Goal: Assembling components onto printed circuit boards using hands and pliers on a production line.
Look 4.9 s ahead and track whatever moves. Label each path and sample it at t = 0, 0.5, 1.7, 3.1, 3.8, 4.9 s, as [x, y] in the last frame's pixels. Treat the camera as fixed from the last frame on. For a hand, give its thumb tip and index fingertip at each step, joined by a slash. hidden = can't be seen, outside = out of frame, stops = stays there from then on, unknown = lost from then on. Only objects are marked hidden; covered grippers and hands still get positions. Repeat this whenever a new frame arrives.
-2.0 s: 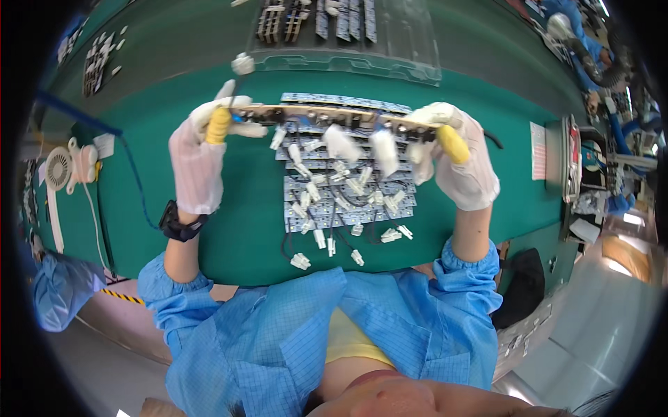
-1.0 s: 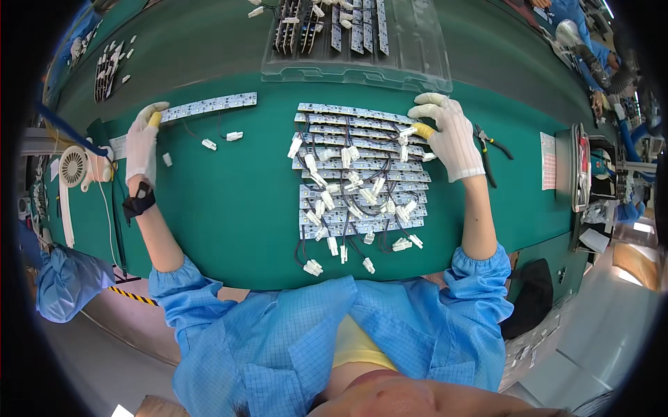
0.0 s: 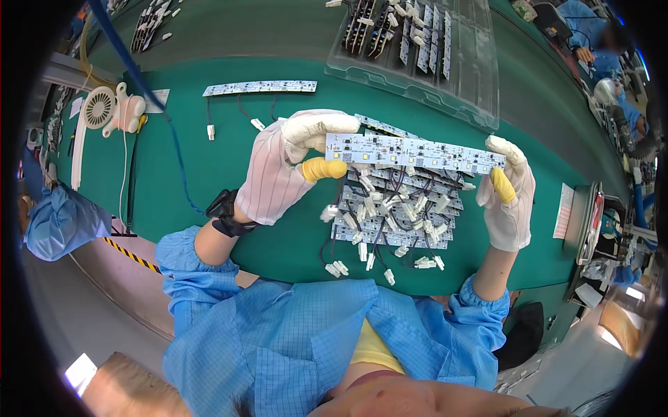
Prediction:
white LED circuit board strip with wires: [415, 153] [412, 153] [425, 174] [418, 178] [421, 178] [409, 156]
left hand: [347, 177]/[347, 119] [329, 160]/[335, 109] [357, 205]/[379, 177] [359, 208]/[381, 174] [353, 205]/[385, 176] [320, 145]/[319, 103]
right hand: [498, 166]/[491, 140] [511, 178]/[494, 150] [453, 174]/[467, 179] [453, 179]/[467, 179] [458, 177]/[471, 180] [503, 183]/[489, 158]

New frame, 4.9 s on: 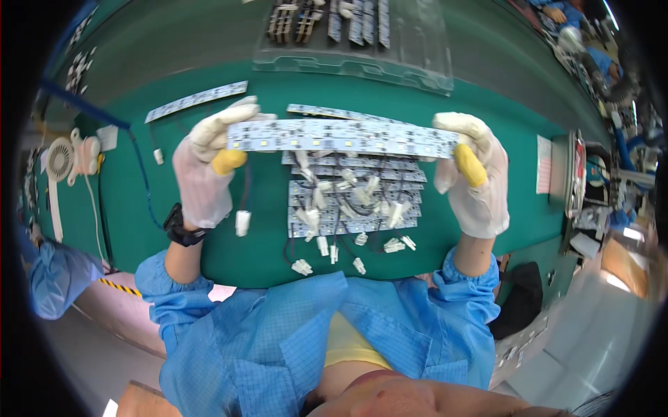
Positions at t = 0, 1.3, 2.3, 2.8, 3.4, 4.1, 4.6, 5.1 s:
white LED circuit board strip with wires: [342, 137] [341, 125] [340, 129] [228, 77] [198, 85] [190, 90] stops
white LED circuit board strip with wires: [344, 114] [344, 114] [344, 114] [347, 112] [325, 103] [354, 140] [353, 143] [343, 132]
left hand: [249, 147]/[246, 103] [247, 124]/[240, 91] [229, 118]/[250, 106] [159, 86]/[167, 73] [142, 102]/[149, 91] [231, 169]/[262, 98] [262, 158]/[255, 104] [276, 148]/[277, 115]
right hand: [460, 147]/[441, 121] [454, 160]/[435, 117] [441, 134]/[430, 148] [430, 131]/[433, 95] [407, 101]/[411, 76] [451, 134]/[449, 109] [459, 148]/[455, 123] [431, 130]/[427, 115]

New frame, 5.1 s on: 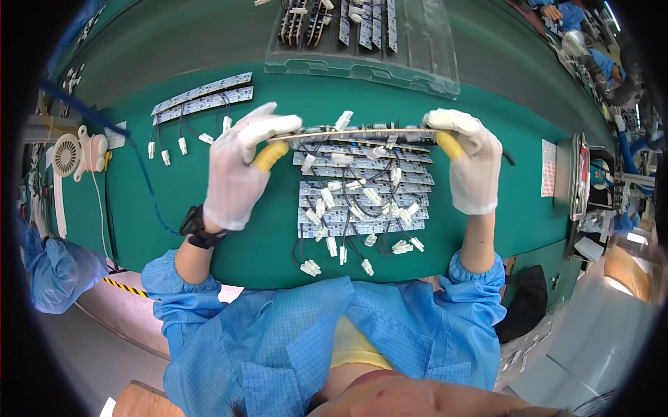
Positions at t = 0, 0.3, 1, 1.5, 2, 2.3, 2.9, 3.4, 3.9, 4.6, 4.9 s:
white LED circuit board strip with wires: [353, 134] [348, 137] [357, 145] [330, 104] [343, 127] [358, 146] [351, 145] [339, 143] [329, 156] [325, 171] [326, 171]
white LED circuit board strip with wires: [369, 131] [369, 131] [369, 131] [357, 131] [354, 119] stops
black and yellow cutting pliers: [507, 157] [507, 157] [507, 157] [507, 157] [507, 157] [507, 157] [507, 157] [507, 157] [493, 147] [388, 178] [389, 176]
left hand: [287, 148]/[289, 115] [273, 143]/[269, 106] [267, 160]/[269, 113] [215, 113]/[240, 93] [243, 138]/[256, 109] [287, 164]/[285, 132] [270, 162]/[268, 120] [262, 153]/[248, 100] [265, 152]/[254, 112] [281, 184]/[271, 133] [284, 181]/[274, 143]
right hand: [439, 133]/[436, 119] [442, 147]/[443, 125] [470, 143]/[458, 115] [419, 126]/[424, 116] [436, 144]/[439, 109] [452, 139]/[439, 125] [460, 155]/[447, 131] [442, 157]/[436, 133] [486, 157]/[501, 130] [383, 193]/[372, 147] [382, 189]/[370, 145]

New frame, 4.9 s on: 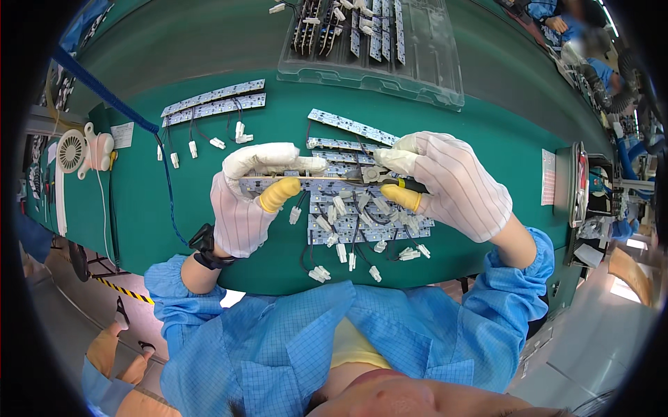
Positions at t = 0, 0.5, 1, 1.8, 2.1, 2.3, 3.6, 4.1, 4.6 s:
white LED circuit board strip with wires: [336, 180] [339, 176] [341, 163] [384, 141] [397, 128] [401, 122] [352, 155] stops
black and yellow cutting pliers: [402, 185] [415, 131] [489, 155] [505, 177] hidden hidden hidden hidden hidden
left hand: [299, 188]/[289, 151] [289, 164]/[279, 142] [285, 148]/[284, 130] [327, 169]/[322, 135] [336, 167]/[330, 135] [340, 169]/[331, 136] [344, 180]/[342, 147] [345, 179]/[343, 146] [340, 181]/[339, 142]
right hand: [392, 198]/[381, 155] [417, 147]/[412, 122] [473, 161]/[492, 123] [443, 144]/[441, 126] [466, 124]/[451, 106] [440, 111]/[431, 85] [418, 127]/[415, 104] [419, 134]/[418, 110] [426, 141]/[427, 118]

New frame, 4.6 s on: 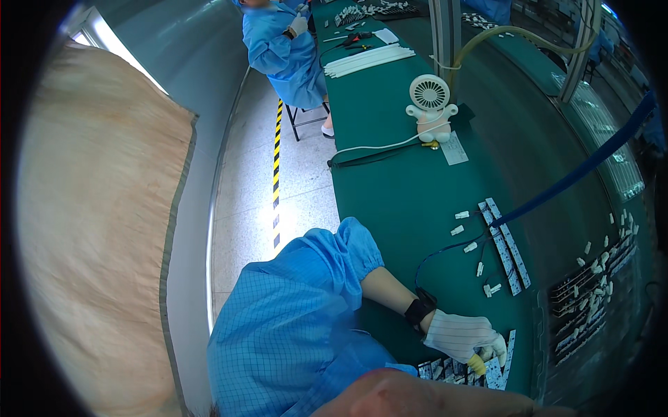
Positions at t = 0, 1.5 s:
right hand: [496, 400]/[515, 392] outside/[496, 416]

